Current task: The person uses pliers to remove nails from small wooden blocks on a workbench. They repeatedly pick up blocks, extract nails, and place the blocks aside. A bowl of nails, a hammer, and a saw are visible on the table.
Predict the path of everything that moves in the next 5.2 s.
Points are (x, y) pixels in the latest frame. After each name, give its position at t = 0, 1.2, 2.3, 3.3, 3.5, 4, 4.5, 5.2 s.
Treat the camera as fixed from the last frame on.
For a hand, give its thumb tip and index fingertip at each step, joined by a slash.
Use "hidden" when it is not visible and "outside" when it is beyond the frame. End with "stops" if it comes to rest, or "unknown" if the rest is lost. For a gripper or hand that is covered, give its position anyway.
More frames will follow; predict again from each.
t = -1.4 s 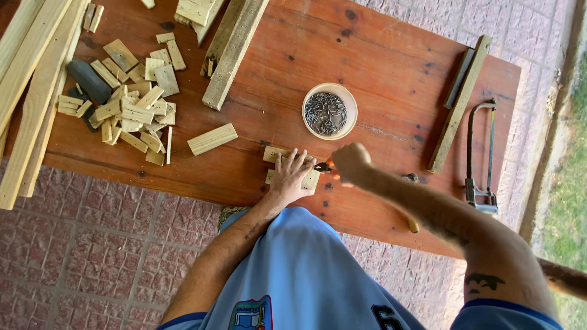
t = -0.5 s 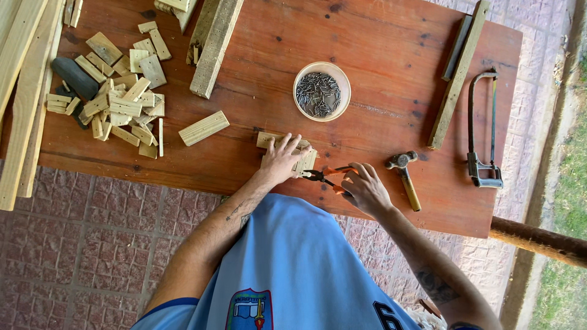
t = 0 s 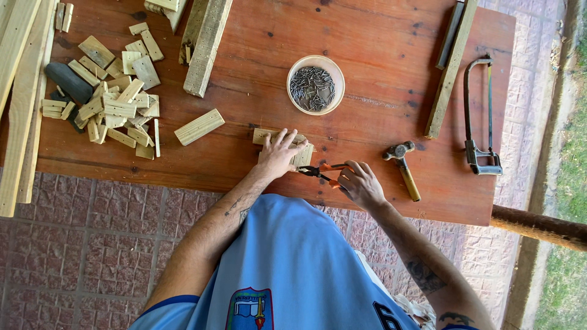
orange-handled pliers: (326, 175) (329, 176) (328, 174) (341, 112) (336, 145) (331, 160) stops
right hand: (342, 187)/(341, 180) (338, 192)/(333, 182) (329, 186)/(337, 177) (334, 131)/(346, 127) (339, 162)/(346, 157) (344, 174)/(344, 170) (345, 173)/(343, 167) (335, 169)/(341, 150)

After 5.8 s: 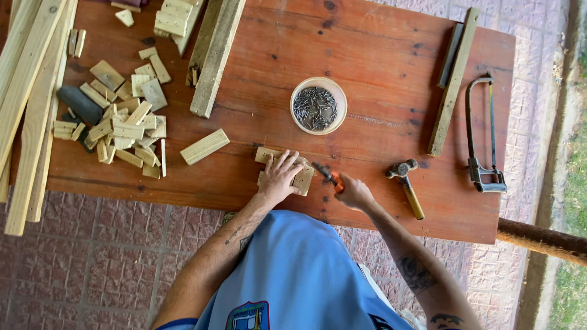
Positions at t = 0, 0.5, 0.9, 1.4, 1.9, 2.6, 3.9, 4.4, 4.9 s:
orange-handled pliers: (333, 179) (335, 174) (335, 176) (347, 170) stops
left hand: (301, 191)/(304, 163) (301, 196)/(303, 164) (297, 200)/(303, 163) (297, 201)/(302, 165) (290, 185)/(299, 162) (288, 184)/(296, 155) (290, 185)/(296, 153) (291, 186)/(298, 156) (300, 188)/(304, 161)
right hand: (335, 195)/(340, 186) (341, 188)/(348, 187) (342, 191)/(345, 185) (346, 188)/(351, 178) (299, 189)/(309, 182) (304, 180)/(302, 191) (309, 178)/(313, 193) (302, 179)/(307, 206) (344, 185)/(355, 178)

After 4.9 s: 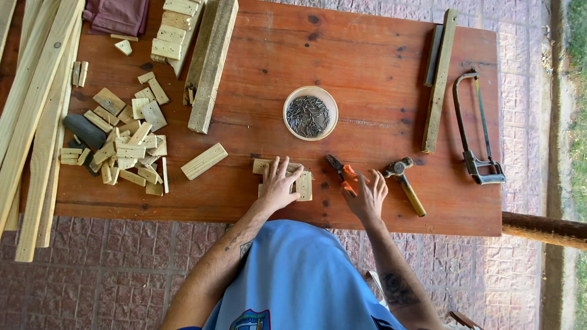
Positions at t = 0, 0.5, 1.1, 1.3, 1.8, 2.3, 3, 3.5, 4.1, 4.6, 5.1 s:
orange-handled pliers: (347, 176) (351, 175) (335, 157) (330, 157) (315, 153) (320, 148) (319, 164) (317, 169) (313, 164) (310, 159) (309, 160)
left hand: (300, 196)/(301, 170) (304, 192)/(302, 168) (304, 194)/(302, 172) (303, 191)/(302, 170) (308, 146)/(305, 139) (310, 152)/(315, 133) (302, 196)/(301, 172) stops
right hand: (343, 190)/(353, 182) (350, 185)/(359, 183) (329, 143)/(335, 147) (334, 132)/(330, 149) (333, 142)/(332, 158) (316, 146)/(314, 129) (327, 145)/(321, 147) (323, 155)/(319, 150) (309, 162)/(308, 153) (308, 145)/(305, 152) (310, 143)/(306, 147)

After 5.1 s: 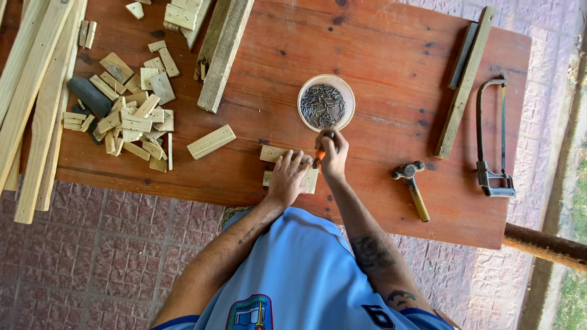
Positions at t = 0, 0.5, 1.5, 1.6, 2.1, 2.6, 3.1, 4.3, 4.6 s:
orange-handled pliers: (320, 153) (325, 161) (383, 116) (397, 112) (344, 156) (341, 162) (344, 165) (338, 168) (336, 168)
right hand: (323, 135)/(319, 139) (327, 150)/(322, 150) (414, 81)/(409, 91) (423, 78)/(424, 83) (348, 152)/(351, 141) (348, 165)/(353, 148) (356, 164)/(356, 152) (351, 169)/(351, 157) (344, 169)/(340, 158)

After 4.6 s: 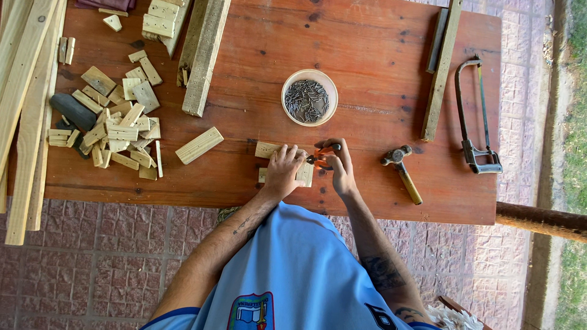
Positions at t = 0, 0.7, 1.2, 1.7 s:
orange-handled pliers: (322, 158) (318, 147) (300, 166) (374, 79)
right hand: (330, 158)/(325, 147) (322, 134)/(319, 133) (296, 162)/(293, 161) (409, 62)/(407, 49)

